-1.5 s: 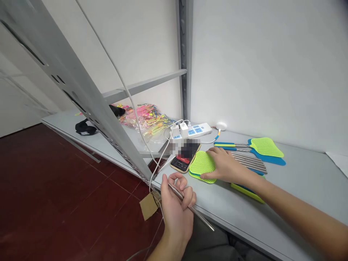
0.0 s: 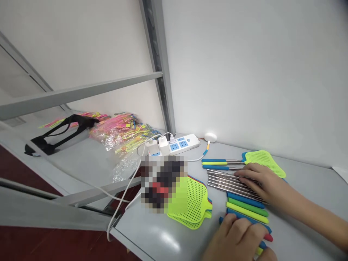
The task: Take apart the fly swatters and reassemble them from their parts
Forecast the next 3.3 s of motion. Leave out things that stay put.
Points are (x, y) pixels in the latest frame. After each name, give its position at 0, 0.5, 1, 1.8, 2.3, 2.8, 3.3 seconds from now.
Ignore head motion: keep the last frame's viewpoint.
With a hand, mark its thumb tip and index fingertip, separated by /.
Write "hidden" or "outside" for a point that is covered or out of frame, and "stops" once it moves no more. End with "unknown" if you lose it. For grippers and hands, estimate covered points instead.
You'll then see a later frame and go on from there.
blue handle grip: (214, 160) (214, 160) (214, 160) (214, 161) (237, 153) (281, 198) outside
steel telescopic rod: (234, 161) (234, 161) (234, 161) (232, 161) (260, 163) (323, 221) outside
left hand: (261, 245)/(266, 242) (255, 242)/(260, 251) (260, 243)/(257, 245) (259, 244)/(255, 248) (257, 244)/(255, 248) (250, 240)/(260, 242) (256, 242)/(261, 245)
right hand: (242, 179)/(235, 177) (243, 175)/(238, 178) (240, 174)/(236, 179) (235, 167)/(236, 171) (261, 166)/(257, 165) unknown

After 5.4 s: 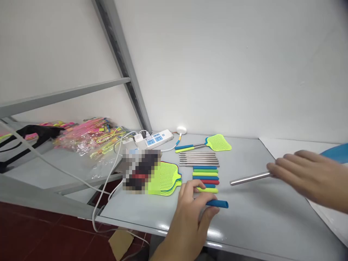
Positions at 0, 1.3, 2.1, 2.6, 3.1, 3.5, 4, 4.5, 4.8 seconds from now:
blue handle grip: (215, 204) (208, 194) stops
steel telescopic rod: (264, 175) (246, 206) (298, 147) (280, 151) (263, 142) (248, 136) (248, 137) (267, 124) (243, 119)
blue swatter head: (336, 154) (289, 194) (255, 191) (231, 179) (229, 177) (229, 175) (226, 176) (236, 162) (227, 154)
left hand: (213, 204)/(216, 202) (201, 196)/(206, 185) (204, 197)/(204, 177) (210, 195)/(207, 171) (213, 194)/(207, 170) (213, 190)/(207, 170) (214, 189)/(204, 168) (215, 200)/(205, 170) (214, 199)/(206, 171)
right hand: (279, 176)/(269, 178) (257, 206)/(250, 199) (270, 159)/(271, 164) (237, 162)/(238, 170) (231, 158)/(234, 169) (226, 155)/(230, 166) (223, 156)/(227, 166) (236, 143)/(240, 154) (226, 137)/(230, 146)

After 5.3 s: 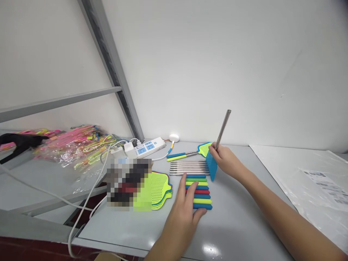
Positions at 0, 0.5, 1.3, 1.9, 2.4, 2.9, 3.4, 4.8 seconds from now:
steel telescopic rod: (222, 130) (311, 147) outside outside (263, 203) (240, 195) (240, 195) (227, 161)
blue swatter head: (212, 164) (235, 177) outside outside (154, 215) (174, 223) (168, 226) (154, 192)
left hand: (201, 208)/(199, 183) (192, 212)/(195, 199) outside/(218, 257) (184, 247)/(185, 256) (160, 224)/(158, 230) (174, 233)/(174, 233) (153, 228)/(160, 222) (187, 194)/(192, 189)
right hand: (209, 146)/(214, 155) (250, 157)/(249, 170) outside (300, 247)/(290, 258) (246, 192)/(243, 197) (232, 218)/(220, 205) (191, 233)/(176, 222) (222, 162)/(221, 160)

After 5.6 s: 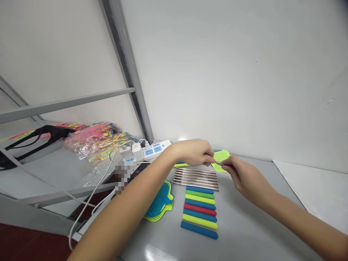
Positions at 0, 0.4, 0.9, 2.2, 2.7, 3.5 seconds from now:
steel telescopic rod: (219, 163) (200, 164) (192, 168) (215, 176) stops
left hand: (212, 161)/(206, 167) (235, 235)/(233, 225) (234, 255)/(226, 201) outside/(237, 209) outside/(257, 221) (208, 177)/(200, 163)
right hand: (225, 165)/(225, 169) (203, 165)/(199, 165) (191, 167)/(189, 171) (209, 185)/(198, 177) (222, 180)/(213, 170) (258, 172)/(243, 162)

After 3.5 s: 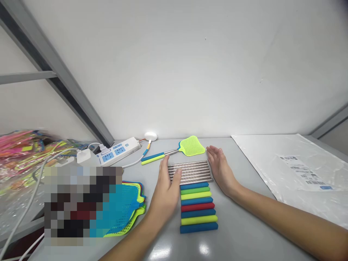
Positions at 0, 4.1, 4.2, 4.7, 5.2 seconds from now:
green handle grip: (153, 159) (210, 223) (208, 221) outside outside
green swatter head with steel rod: (192, 146) (274, 199) (273, 192) (288, 211) (317, 244)
left hand: (178, 169)/(169, 156) (209, 236)/(191, 232) (203, 239)/(187, 240) outside outside

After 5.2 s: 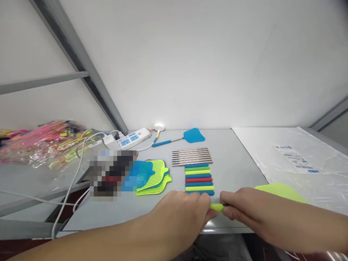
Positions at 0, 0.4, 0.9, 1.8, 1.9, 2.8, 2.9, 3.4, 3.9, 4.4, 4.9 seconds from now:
green handle grip: (215, 207) (208, 173) (169, 172) (203, 210) (206, 209) (200, 210) (202, 212) (220, 228) stops
green swatter head with steel rod: (280, 192) (289, 167) (299, 140) (263, 150) (269, 166) (237, 228) (225, 230) outside (211, 251) (202, 236) (202, 245)
left hand: (212, 210)/(201, 215) (200, 175)/(193, 177) (181, 168)/(167, 182) (196, 215)/(200, 212) (196, 211)/(200, 209) (194, 209)/(194, 198) (195, 219)/(196, 205) (195, 235)/(186, 218) (207, 236)/(201, 212) (201, 235)/(206, 214) unknown
right hand: (227, 209)/(235, 223) (216, 180)/(222, 190) (241, 153)/(241, 154) (268, 184)/(257, 178) (290, 200)/(281, 191) outside outside outside (250, 241)/(255, 242) (226, 212)/(242, 233) (231, 221)/(247, 235)

